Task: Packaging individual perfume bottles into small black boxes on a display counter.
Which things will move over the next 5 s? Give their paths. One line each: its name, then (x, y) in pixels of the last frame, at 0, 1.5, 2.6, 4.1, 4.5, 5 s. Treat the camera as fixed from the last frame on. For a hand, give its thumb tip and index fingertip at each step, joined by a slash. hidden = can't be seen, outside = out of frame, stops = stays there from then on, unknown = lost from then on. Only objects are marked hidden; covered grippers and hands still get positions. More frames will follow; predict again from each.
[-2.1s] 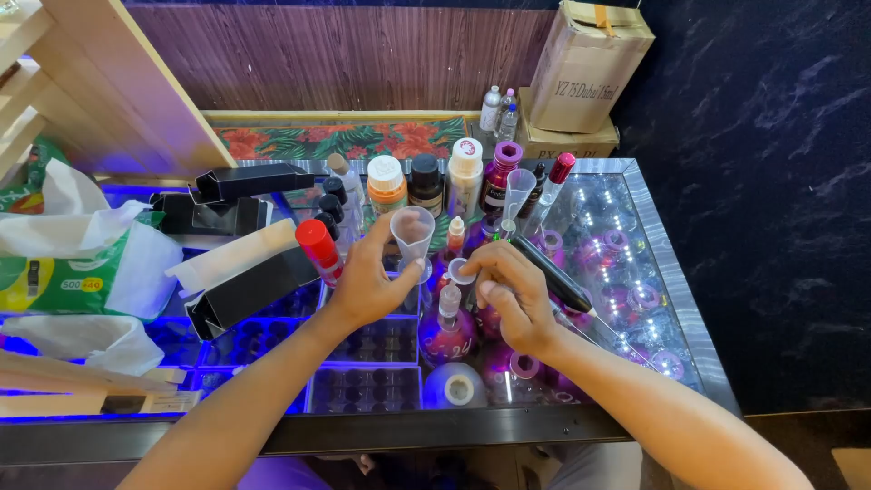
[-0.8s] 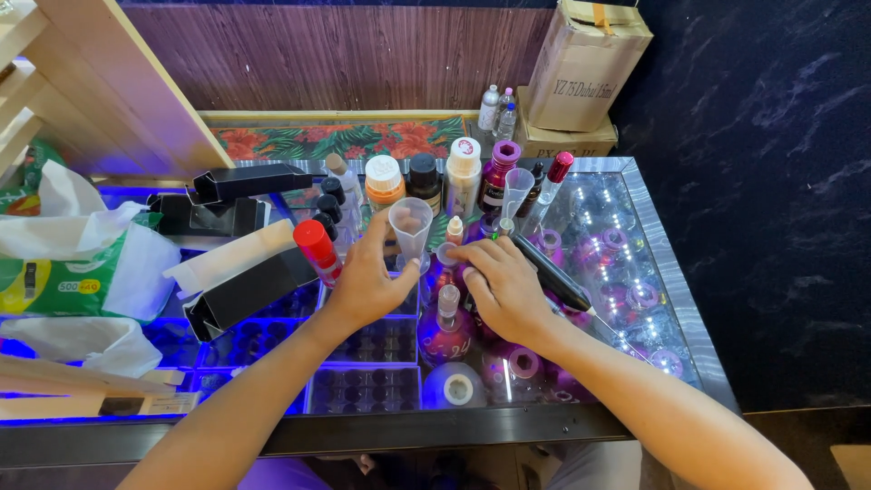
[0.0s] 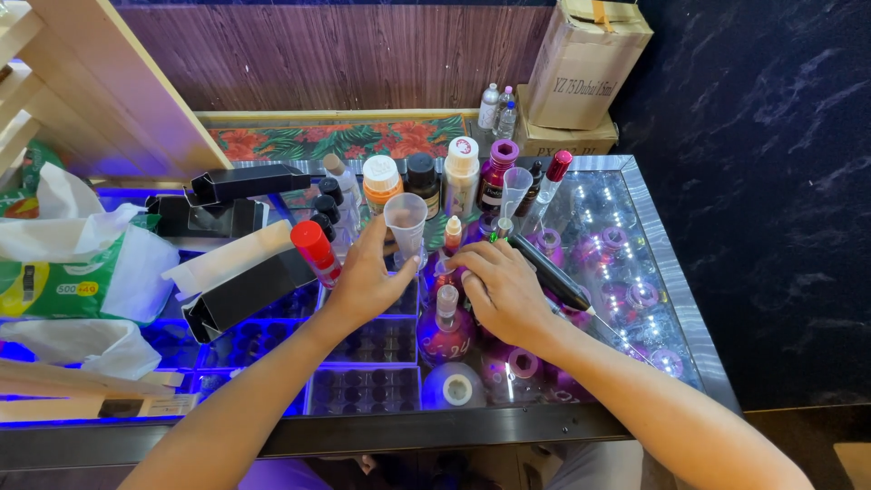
clear glass perfume vial: (446, 305) (446, 305) (429, 291) (435, 298) stops
silver spray pump: (504, 225) (504, 225) (483, 264) (449, 286) stops
left hand: (419, 261)/(406, 210) (427, 277)/(407, 288) (440, 300)/(432, 287) (452, 307)/(433, 303) stops
right hand: (468, 273)/(449, 270) (475, 264)/(487, 246) (485, 261)/(466, 265) (443, 292)/(434, 274) (438, 297)/(439, 273) (443, 298)/(449, 270)

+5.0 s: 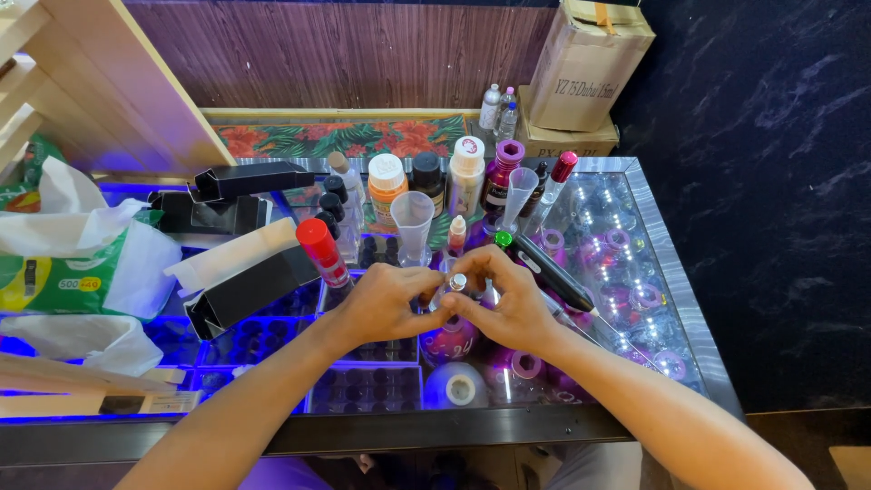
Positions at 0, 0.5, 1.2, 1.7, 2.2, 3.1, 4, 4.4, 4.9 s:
green metallic cap: (504, 238) (504, 238) (504, 238) (504, 238) (495, 241) (480, 245) (448, 273) (445, 271) (431, 266)
left hand: (455, 303)/(439, 297) (456, 303)/(446, 293) (453, 305)/(432, 303) (464, 320)/(451, 304) (458, 309)/(448, 292) (451, 301)/(455, 278) (452, 291)/(440, 287) (450, 298)/(433, 289) (445, 292)/(422, 284)
right hand: (448, 296)/(454, 269) (450, 296)/(454, 257) (446, 290)/(453, 278) (457, 278)/(481, 298) (498, 239)/(483, 257) (488, 249)/(487, 227) (444, 293)/(443, 256) (447, 294)/(437, 268) (443, 305)/(434, 268)

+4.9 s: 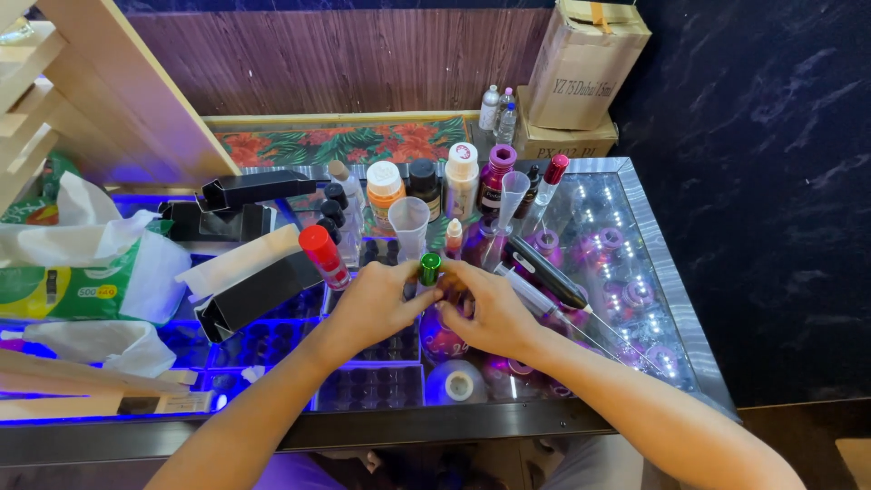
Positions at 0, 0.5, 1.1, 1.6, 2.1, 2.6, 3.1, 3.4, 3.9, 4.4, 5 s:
clear glass perfume vial: (425, 289) (413, 295) (366, 272) stops
green metallic cap: (429, 268) (417, 278) (363, 251) stops
clear glass perfume vial: (544, 195) (544, 195) (544, 195) (544, 195) (544, 195) (498, 235) (440, 285) (437, 283) (436, 291) stops
red metallic cap: (555, 169) (555, 169) (555, 169) (555, 169) (560, 167) (559, 214) (462, 267) (463, 270) stops
left hand: (443, 292)/(421, 286) (425, 327)/(382, 315) (401, 360)/(366, 348) (425, 346)/(394, 343) (544, 267)/(537, 228) (545, 264)/(536, 219) (454, 284)/(467, 270) (456, 288)/(458, 277) (455, 298)/(457, 289) stops
right hand: (441, 305)/(431, 270) (418, 302)/(419, 273) (381, 286)/(372, 246) (409, 292)/(400, 262) (555, 206)/(569, 156) (543, 219)/(553, 195) (459, 279)/(449, 253) (461, 277)/(454, 255) (467, 280)/(475, 276) stops

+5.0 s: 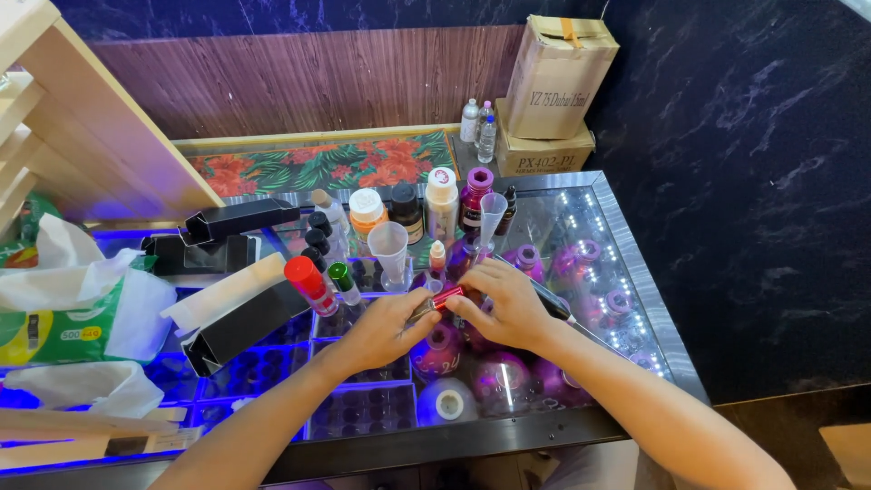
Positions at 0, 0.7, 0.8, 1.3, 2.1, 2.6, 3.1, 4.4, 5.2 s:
red metallic cap: (448, 297) (466, 264) stops
silver spray pump: hidden (436, 288) (435, 291) (437, 292) hidden hidden (454, 294) (439, 291) (471, 249)
left hand: (437, 317)/(436, 309) (436, 311)/(434, 298) (438, 313)/(433, 296) (439, 312)/(432, 297) (454, 318)/(451, 315) (451, 314)/(449, 319) (450, 320)/(445, 297) (437, 307)/(435, 290) (436, 315)/(437, 291)
right hand: (448, 299)/(458, 297) (464, 272)/(465, 253) (463, 274)/(465, 256) (451, 286)/(449, 278) (445, 283)/(472, 316) (445, 284)/(463, 307) (441, 287)/(456, 292) (448, 292)/(436, 282) (472, 262)/(474, 251)

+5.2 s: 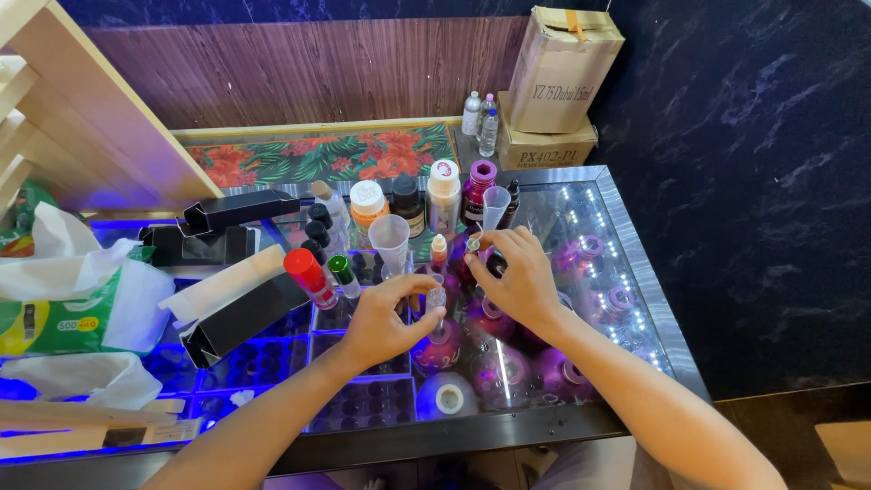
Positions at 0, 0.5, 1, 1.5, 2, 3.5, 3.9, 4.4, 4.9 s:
clear plastic measuring cup: (391, 245) (391, 245) (391, 245) (391, 245) (391, 245) (392, 247) (412, 255) (421, 255) (420, 253)
small clear funnel: (435, 278) (435, 278) (435, 278) (434, 274) (454, 270) (442, 283) stops
left hand: (437, 309)/(438, 285) (438, 311)/(439, 288) (435, 311)/(435, 288) (433, 309)/(435, 286) (450, 307)/(445, 282) (404, 291)/(390, 273) (422, 291)/(403, 257) (428, 283)/(413, 249) (434, 275)/(410, 227)
right hand: (474, 257)/(476, 246) (472, 260)/(478, 245) (447, 292)/(445, 281) (453, 291)/(438, 277) (460, 279)/(460, 276) (437, 296)/(438, 280) (444, 296)/(440, 281) (441, 300)/(437, 287) (443, 295)/(439, 269)

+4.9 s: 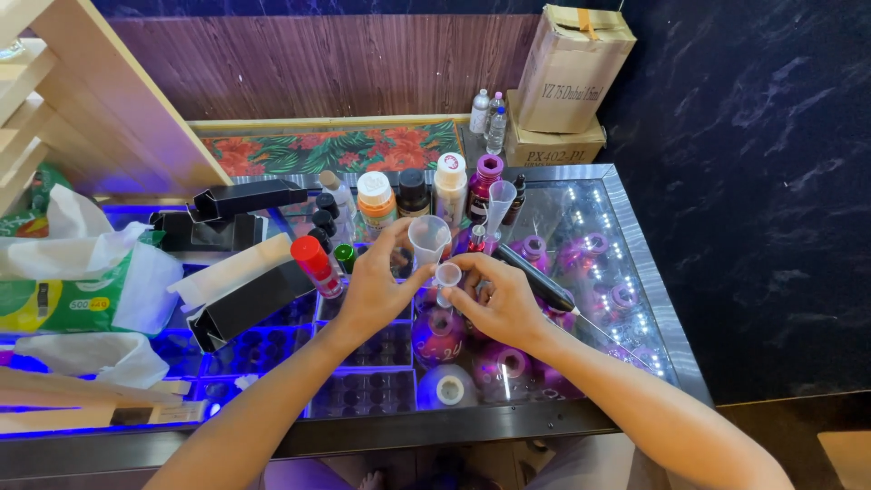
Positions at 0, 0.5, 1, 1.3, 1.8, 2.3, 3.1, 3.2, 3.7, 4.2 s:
left hand: (440, 266)/(417, 218) (429, 261)/(424, 228) (422, 251)/(429, 230) (420, 248)/(432, 230) (414, 248)/(434, 231) stops

